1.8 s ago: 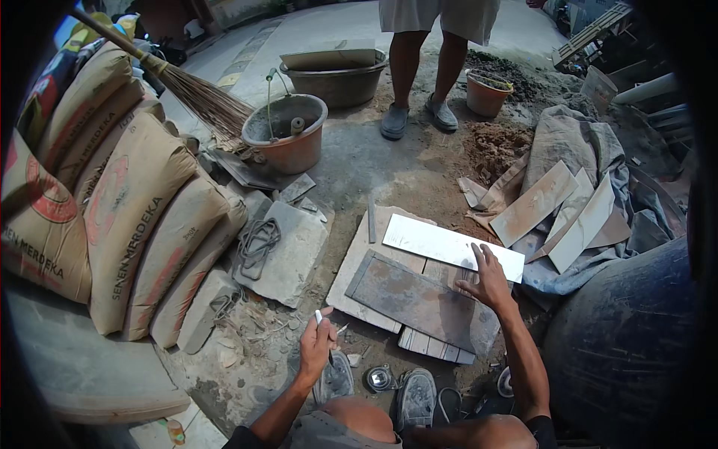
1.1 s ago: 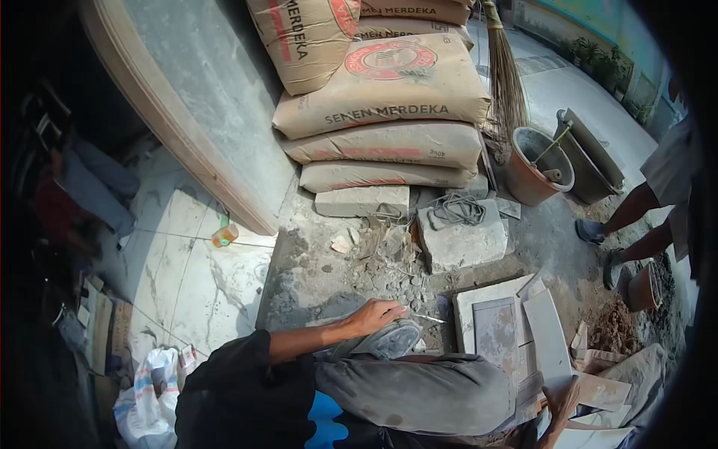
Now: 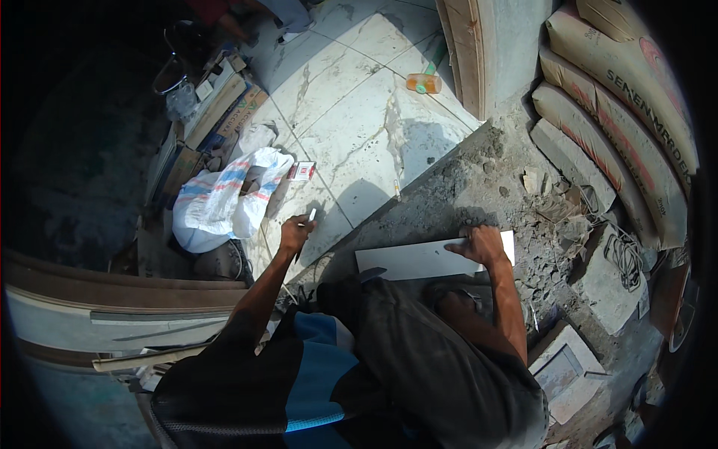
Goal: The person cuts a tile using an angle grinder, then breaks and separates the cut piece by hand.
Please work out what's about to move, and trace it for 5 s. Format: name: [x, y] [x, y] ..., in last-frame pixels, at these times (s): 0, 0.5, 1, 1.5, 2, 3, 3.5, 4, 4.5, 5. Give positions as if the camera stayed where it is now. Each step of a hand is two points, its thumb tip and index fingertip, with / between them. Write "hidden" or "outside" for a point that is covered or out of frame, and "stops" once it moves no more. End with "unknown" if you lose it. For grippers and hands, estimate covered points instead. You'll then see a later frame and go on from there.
white rectangular tile: [432, 258] [415, 263] [477, 276] hidden hidden hidden hidden hidden hidden hidden
dusty grey rectangular tile: [537, 401] [537, 401] [537, 401] [519, 402] [499, 436] [490, 442] stops
blue angle grinder: outside outside outside outside outside [402, 430] outside [403, 446] outside outside
white marker pen: [310, 219] [298, 234] [388, 298] [507, 370] [530, 365] hidden hidden hidden hidden hidden
left hand: [316, 225]/[310, 220] [304, 236]/[293, 228] [509, 281]/[512, 278] [499, 382]/[498, 378] [522, 373]/[522, 372] [429, 413]/[438, 405] [395, 440]/[407, 422] [395, 392]/[395, 388] [367, 424]/[354, 424] outside
right hand: [449, 250]/[467, 241] [454, 246]/[463, 237] [517, 413]/[549, 419] [501, 387]/[535, 410] [511, 420]/outside [402, 402]/[386, 412] [424, 438]/[408, 445] [396, 420]/[387, 432] outside outside

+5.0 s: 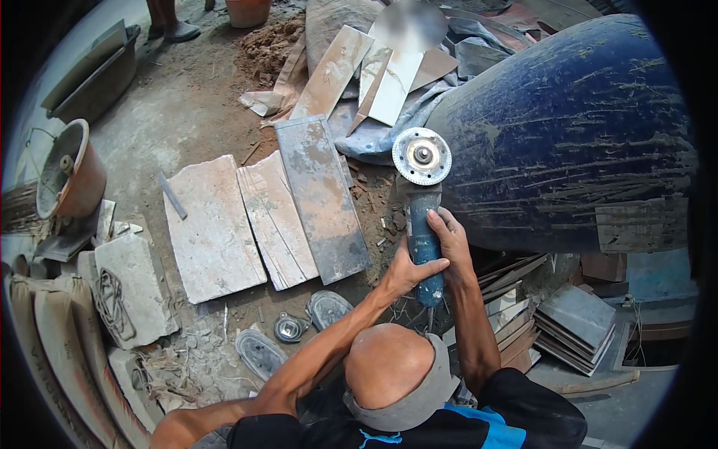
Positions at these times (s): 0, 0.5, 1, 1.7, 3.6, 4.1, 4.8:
blue angle grinder: [424, 224] [414, 230] [418, 238] [406, 229] [302, 150] stops
left hand: [446, 264]/[427, 232] [426, 265]/[430, 262] [432, 272]/[432, 270] [422, 274]/[390, 246] [306, 213]/[298, 204] stops
right hand: [427, 214]/[423, 213] [440, 213]/[406, 223] [443, 217]/[408, 230] [399, 250]/[401, 235] [294, 166]/[317, 154] [294, 166]/[317, 158] [295, 157]/[310, 163]

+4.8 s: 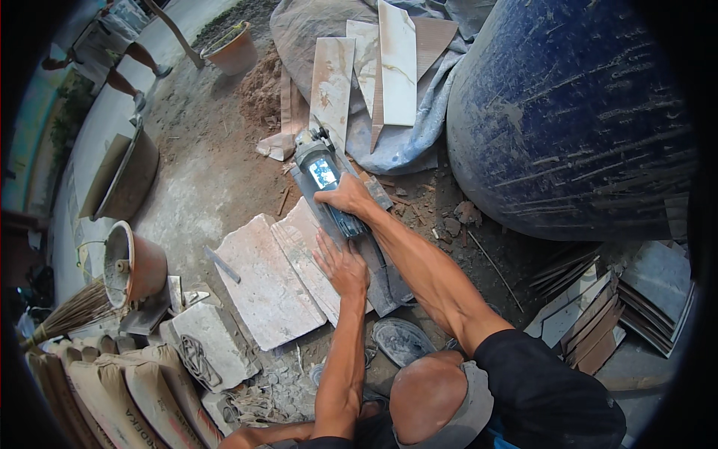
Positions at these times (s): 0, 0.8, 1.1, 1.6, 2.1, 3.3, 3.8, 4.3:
blue angle grinder: [326, 181] [327, 180] [326, 182] [330, 187] [331, 187] [338, 194] [342, 201] [342, 201]
left hand: [351, 246]/[345, 238] [349, 244]/[340, 235] [349, 243]/[337, 235] [349, 247]/[335, 233] stops
right hand: [319, 199]/[340, 195] [317, 198]/[339, 191] [319, 201]/[342, 194] [323, 207]/[345, 198] [324, 207]/[344, 199] [331, 214]/[350, 202] [337, 220]/[354, 209] [337, 221]/[354, 209]

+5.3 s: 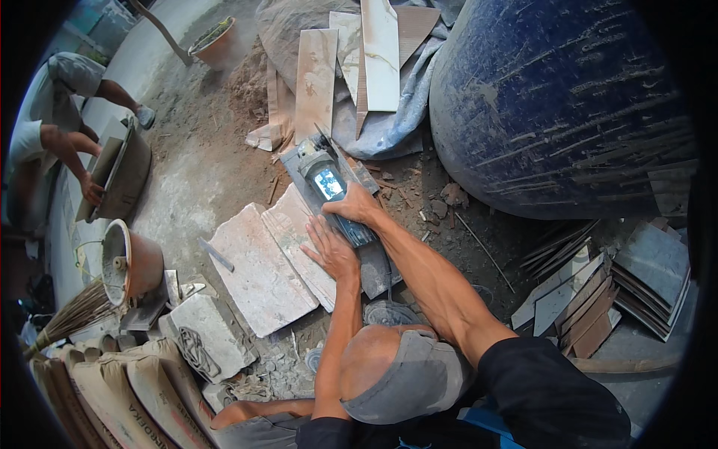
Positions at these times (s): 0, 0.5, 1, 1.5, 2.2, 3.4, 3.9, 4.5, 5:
blue angle grinder: [332, 190] [334, 193] [335, 196] [337, 196] [335, 193] [338, 198] [340, 201] [342, 205] [344, 209]
right hand: [327, 209]/[344, 198] [329, 213]/[348, 198] [331, 216]/[350, 201] [333, 218]/[350, 200] [330, 214]/[348, 204] [334, 219]/[351, 209] [337, 223]/[356, 210] [338, 226]/[354, 212] [340, 231]/[353, 216]

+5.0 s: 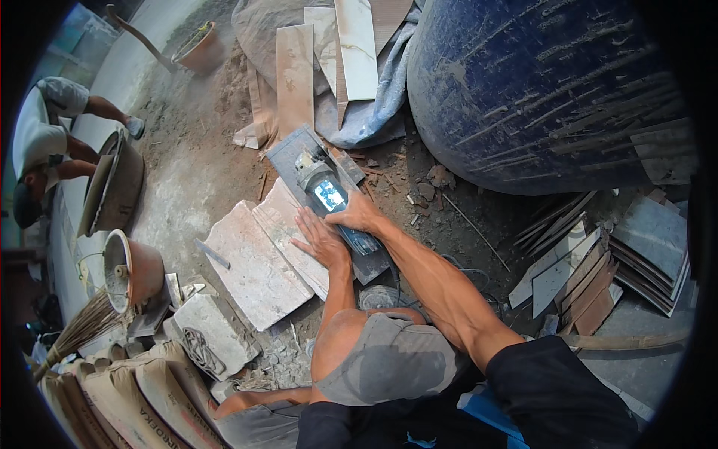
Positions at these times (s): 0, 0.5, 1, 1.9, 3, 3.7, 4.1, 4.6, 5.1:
blue angle grinder: [331, 199] [333, 200] [334, 202] [339, 207] [344, 214] [347, 218] stops
right hand: [328, 221]/[341, 205] [333, 224]/[345, 206] [332, 225]/[346, 207] [340, 230]/[347, 214] [343, 235]/[357, 217] [346, 240]/[362, 217] [348, 242]/[362, 216] stops

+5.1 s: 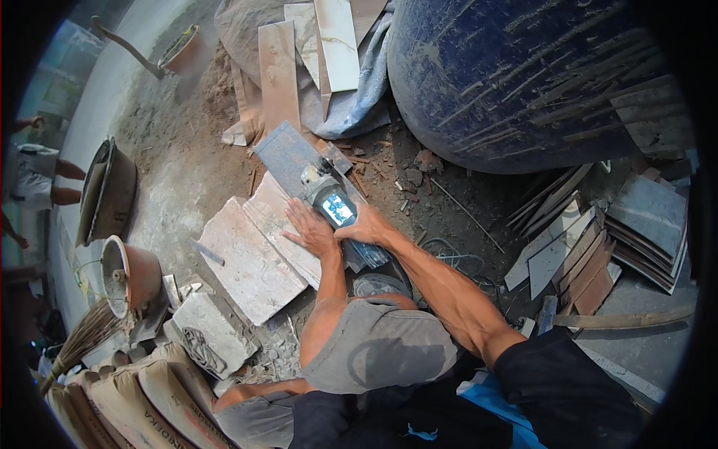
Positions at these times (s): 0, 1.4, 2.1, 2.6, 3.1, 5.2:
blue angle grinder: [339, 211] [346, 218] [348, 221] [350, 226] [353, 226] [358, 235]
right hand: [340, 235]/[352, 207] [346, 241]/[357, 206] [348, 244]/[357, 219] [352, 249]/[366, 219] [354, 250]/[369, 225] [360, 258]/[373, 237]

